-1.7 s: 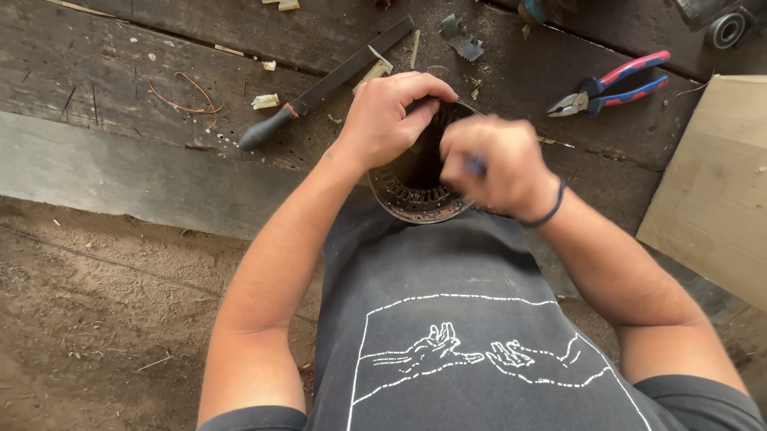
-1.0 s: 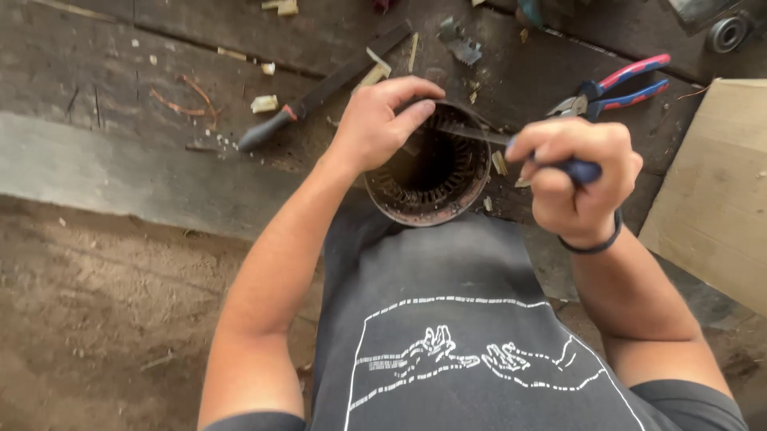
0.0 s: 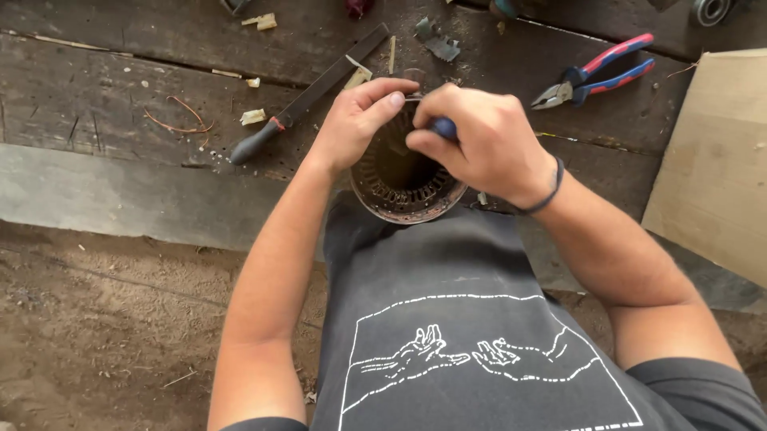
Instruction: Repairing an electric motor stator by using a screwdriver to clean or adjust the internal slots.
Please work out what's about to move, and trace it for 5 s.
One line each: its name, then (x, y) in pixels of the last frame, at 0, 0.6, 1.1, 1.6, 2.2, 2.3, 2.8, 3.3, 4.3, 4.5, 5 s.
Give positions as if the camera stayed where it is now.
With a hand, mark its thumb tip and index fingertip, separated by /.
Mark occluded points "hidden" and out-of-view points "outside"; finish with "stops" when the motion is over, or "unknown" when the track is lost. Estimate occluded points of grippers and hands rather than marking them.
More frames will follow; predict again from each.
blue-handled screwdriver: (440, 127) (462, 116) (435, 111) (458, 94) (442, 86) (428, 91) (463, 107) (455, 96) (449, 77) (455, 76) (457, 110)
left hand: (402, 96)/(418, 88) (398, 103)/(416, 89) (395, 104)/(415, 91) (393, 103)/(413, 90) (390, 103)/(409, 90) (390, 104)/(409, 90) (389, 105)/(407, 92) (422, 117)/(428, 110) (416, 116)/(427, 97) (416, 115)/(425, 107) (422, 115)/(427, 114)
right hand: (415, 136)/(427, 120) (430, 116)/(438, 119) (412, 120)/(426, 108) (422, 101)/(434, 93) (409, 92)/(429, 84) (401, 94)/(421, 89) (454, 106)/(464, 91) (418, 113)/(429, 91) (398, 85)/(430, 71) (404, 84)/(436, 66) (417, 135)/(432, 103)

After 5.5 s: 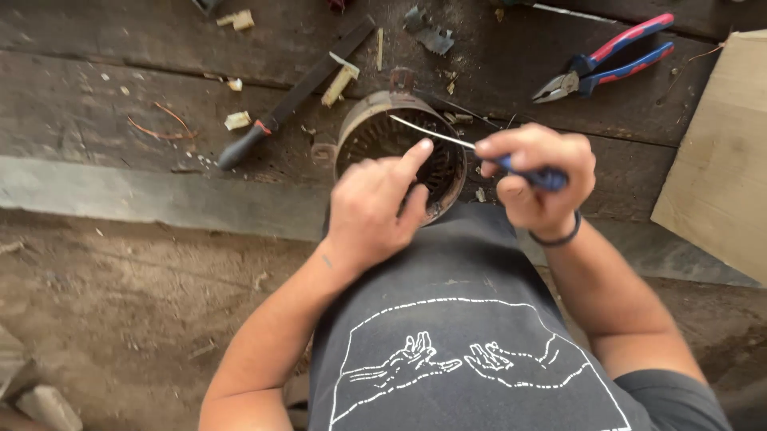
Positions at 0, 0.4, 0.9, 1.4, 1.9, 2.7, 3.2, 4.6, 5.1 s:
cylindrical metal motor stator: (399, 151) (397, 144) (396, 142) (393, 142) (384, 148) (383, 175) stops
blue-handled screwdriver: (491, 153) (492, 179) (484, 171) (472, 163) (428, 147) (423, 129) (354, 90) (392, 116) (408, 118)
left hand: (419, 184)/(425, 145) (432, 188)/(434, 134) (427, 184)/(426, 127) (427, 185)/(417, 121) (419, 213)/(418, 209) (392, 123)/(408, 113) (378, 122)/(376, 126) (373, 131)/(389, 117) (372, 125)/(391, 108)
right hand: (503, 190)/(512, 164) (510, 214)/(522, 202) (502, 205)/(511, 194) (477, 190)/(490, 181) (397, 147)/(407, 138) (385, 143)/(410, 106) (310, 107)/(343, 74) (352, 125)/(383, 92) (377, 123)/(399, 94)

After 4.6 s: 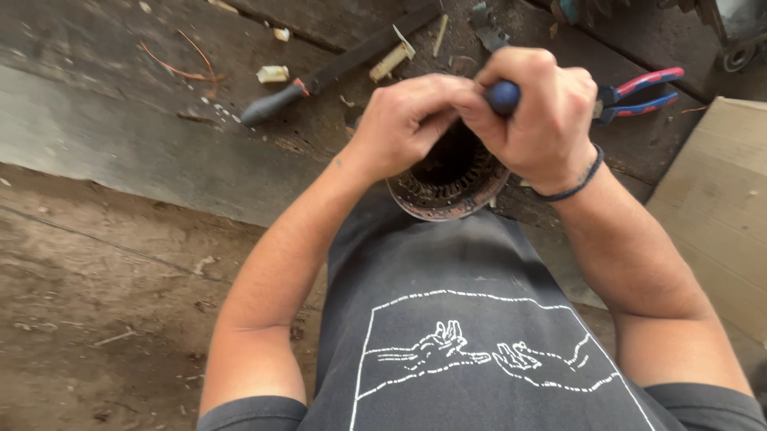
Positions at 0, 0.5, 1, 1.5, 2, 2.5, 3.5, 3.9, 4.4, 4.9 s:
cylindrical metal motor stator: (447, 162) (449, 160) (455, 159) (458, 150) (464, 144) (465, 146) (453, 149) (454, 155) (445, 158) (446, 158)
blue-handled screwdriver: (500, 97) (494, 105) (485, 99) (559, 151) (509, 178) (508, 185) (510, 189) (531, 97) (448, 74) (435, 89)
left hand: (451, 113)/(475, 102) (449, 107)/(476, 93) (450, 100)/(464, 85) (448, 97)/(463, 86) (452, 106)/(470, 81) (467, 122)/(470, 79) (445, 128)/(462, 78) (446, 117)/(481, 98) (447, 109)/(456, 84) (450, 112)/(441, 103)
right hand: (457, 98)/(493, 72) (463, 105)/(487, 81) (460, 99)/(483, 79) (546, 184)/(561, 165) (486, 240)/(495, 225) (492, 235)/(493, 223) (496, 244)/(504, 233) (483, 111)/(508, 103) (407, 81)/(435, 47) (417, 105)/(412, 81)

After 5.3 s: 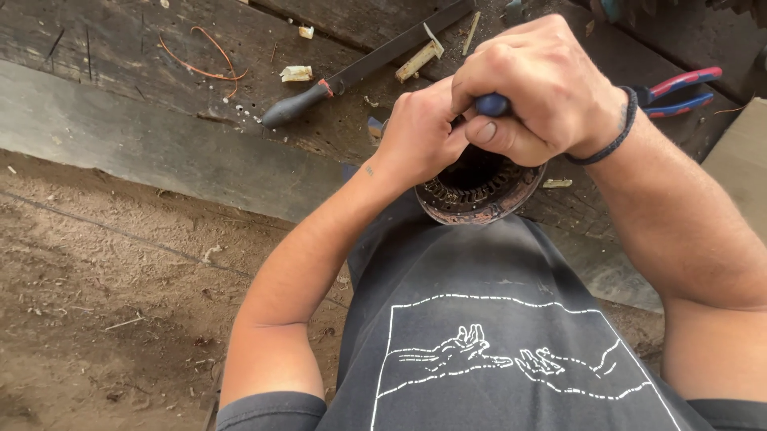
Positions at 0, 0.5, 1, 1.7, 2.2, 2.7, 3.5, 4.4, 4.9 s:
cylindrical metal motor stator: (479, 165) (478, 165) (481, 165) (492, 150) (492, 183) (486, 189) (522, 174) (504, 167) (489, 166)
blue-handled screwdriver: (489, 105) (502, 114) (559, 107) (565, 151) (568, 171) (547, 163) (582, 237) (666, 294) (617, 257)
left hand: (486, 119)/(472, 110) (488, 113)/(483, 105) (486, 101)/(500, 94) (519, 163)/(549, 149) (517, 251)/(526, 243) (440, 214)/(414, 142) (496, 229)/(478, 226) (506, 196)/(514, 205) (495, 218)/(515, 196)
right hand: (473, 128)/(457, 100) (491, 133)/(475, 101) (559, 131)/(525, 107) (551, 139)/(535, 125) (540, 204)/(535, 148) (513, 192)/(522, 168) (564, 236)/(560, 211) (730, 350)/(676, 283) (623, 300)/(623, 261)

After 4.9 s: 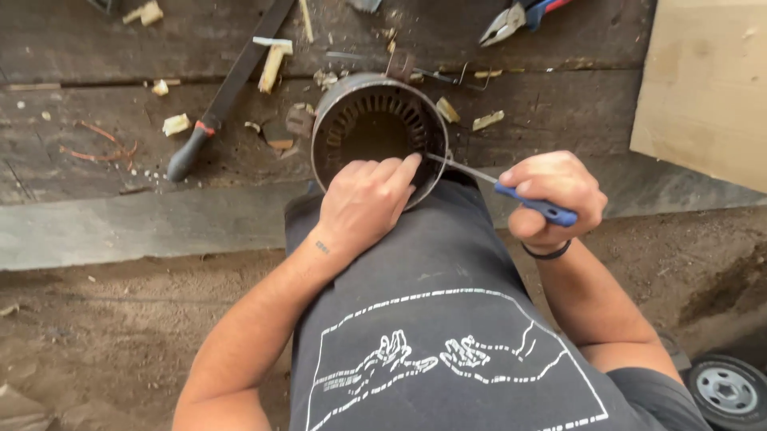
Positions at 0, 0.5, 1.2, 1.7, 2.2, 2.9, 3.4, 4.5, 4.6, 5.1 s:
cylindrical metal motor stator: (379, 140) (379, 140) (380, 138) (379, 137) (380, 137) (381, 139) (378, 137) (374, 124) (368, 123) (363, 132)
blue-handled screwdriver: (503, 188) (493, 196) (461, 209) (466, 189) (450, 200) (486, 195) (507, 183) (473, 189) (470, 174) (440, 188)
left hand: (409, 187)/(415, 159) (407, 186)/(412, 160) (407, 186)/(413, 158) (405, 181)/(412, 158) (406, 177)/(410, 158) (404, 171)/(405, 160) (414, 156)/(415, 158) (339, 116)/(334, 85) (337, 118)/(333, 87) (340, 126)/(335, 91)
right hand: (514, 232)/(520, 189) (491, 246)/(503, 202) (432, 256)/(459, 220) (446, 240)/(465, 199) (416, 212)/(432, 182) (468, 246)/(483, 201) (509, 238)/(507, 191) (470, 248)/(478, 203) (471, 235)/(476, 192) (406, 204)/(420, 179)

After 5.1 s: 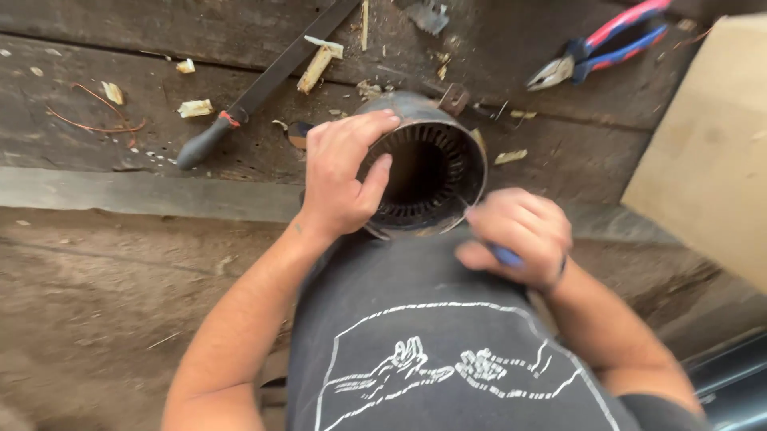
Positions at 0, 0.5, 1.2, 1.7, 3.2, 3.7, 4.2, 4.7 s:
blue-handled screwdriver: (491, 239) (499, 252) (525, 284) (548, 277) (553, 222) (552, 231) (550, 232) (557, 207)
left hand: (394, 153)/(399, 118) (394, 158)/(397, 118) (440, 204)/(434, 194) (441, 202)/(425, 191) (421, 155)/(428, 149) (432, 130)/(447, 128) stops
right hand: (455, 249)/(470, 224) (497, 308)/(506, 268) (526, 350)/(530, 302) (561, 340)/(553, 290) (566, 244)/(576, 233) (555, 258)/(567, 245) (548, 259)/(557, 247) (568, 231)/(575, 216)

